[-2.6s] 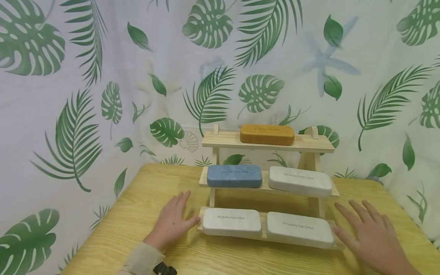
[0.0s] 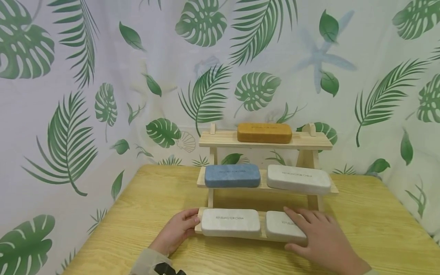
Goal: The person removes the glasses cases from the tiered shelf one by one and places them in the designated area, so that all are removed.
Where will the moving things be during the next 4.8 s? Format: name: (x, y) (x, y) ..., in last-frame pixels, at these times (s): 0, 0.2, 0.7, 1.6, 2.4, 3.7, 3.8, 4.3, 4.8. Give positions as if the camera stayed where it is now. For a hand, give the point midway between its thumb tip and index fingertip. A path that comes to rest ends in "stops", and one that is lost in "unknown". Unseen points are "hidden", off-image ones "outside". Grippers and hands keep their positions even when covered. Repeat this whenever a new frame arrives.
white glasses case: (298, 227) (298, 227) (306, 232) (344, 227) (365, 209) (347, 194) (347, 195) (345, 196) (352, 198)
right hand: (285, 219) (285, 220) (293, 223) (330, 218) (352, 202) (339, 190) stops

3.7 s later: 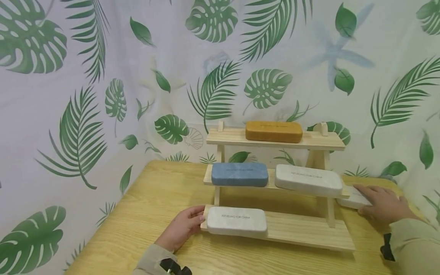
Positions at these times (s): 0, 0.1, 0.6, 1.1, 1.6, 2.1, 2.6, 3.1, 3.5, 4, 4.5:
white glasses case: (362, 198) (361, 199) (359, 200) (369, 203) stops
right hand: (351, 193) (350, 193) (349, 195) (351, 192) (353, 189) (348, 188) (317, 198) (277, 210) (257, 217) (237, 214) (234, 215)

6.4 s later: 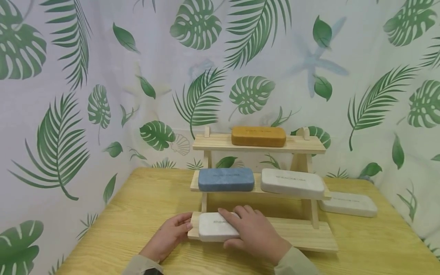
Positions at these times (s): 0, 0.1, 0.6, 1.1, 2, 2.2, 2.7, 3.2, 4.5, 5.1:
white glasses case: (229, 227) (231, 227) (237, 223) (249, 223) (294, 222) (302, 225) (322, 227) (337, 226) (361, 225) (364, 225)
right hand: (227, 219) (229, 219) (234, 216) (245, 216) (286, 216) (293, 217) (311, 218) (324, 217) (349, 218) (352, 217)

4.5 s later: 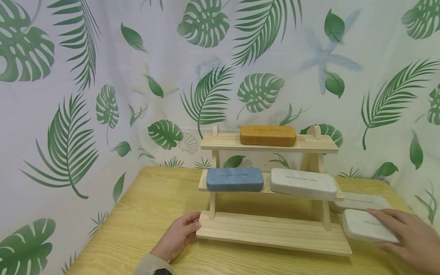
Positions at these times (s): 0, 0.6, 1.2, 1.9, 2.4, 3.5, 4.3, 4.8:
white glasses case: (376, 228) (379, 228) (376, 229) (372, 224) (372, 223) (365, 217) (380, 219) (380, 219)
right hand: (363, 220) (366, 219) (363, 220) (359, 215) (358, 213) (351, 208) (343, 199) (340, 195)

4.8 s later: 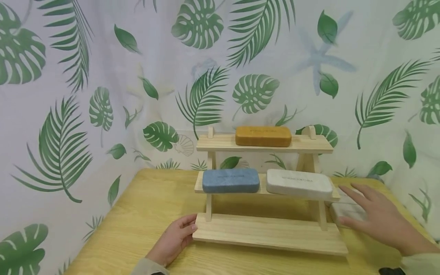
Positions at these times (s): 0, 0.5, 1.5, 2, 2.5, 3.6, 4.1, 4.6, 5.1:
white glasses case: (299, 183) (299, 183) (299, 183) (299, 183) (299, 183) (298, 182) (299, 184) (306, 187) (313, 190)
right hand: (335, 195) (327, 188) (298, 179) (289, 177) (286, 177) (284, 178) (285, 180) (291, 182) (298, 185)

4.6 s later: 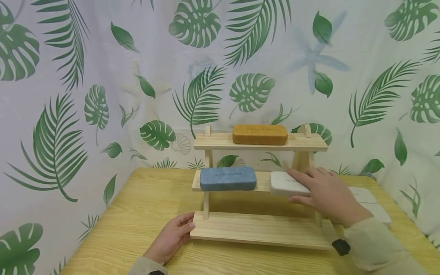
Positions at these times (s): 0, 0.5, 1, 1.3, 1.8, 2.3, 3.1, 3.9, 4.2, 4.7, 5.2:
white glasses case: (302, 185) (308, 187) (314, 190) (318, 194) (330, 199) (345, 209) (364, 224) (370, 232) (366, 230) (363, 228) (358, 222)
right hand: (287, 180) (294, 182) (300, 185) (304, 189) (315, 194) (329, 203) (349, 216) (354, 224) (350, 223) (347, 222) (343, 216)

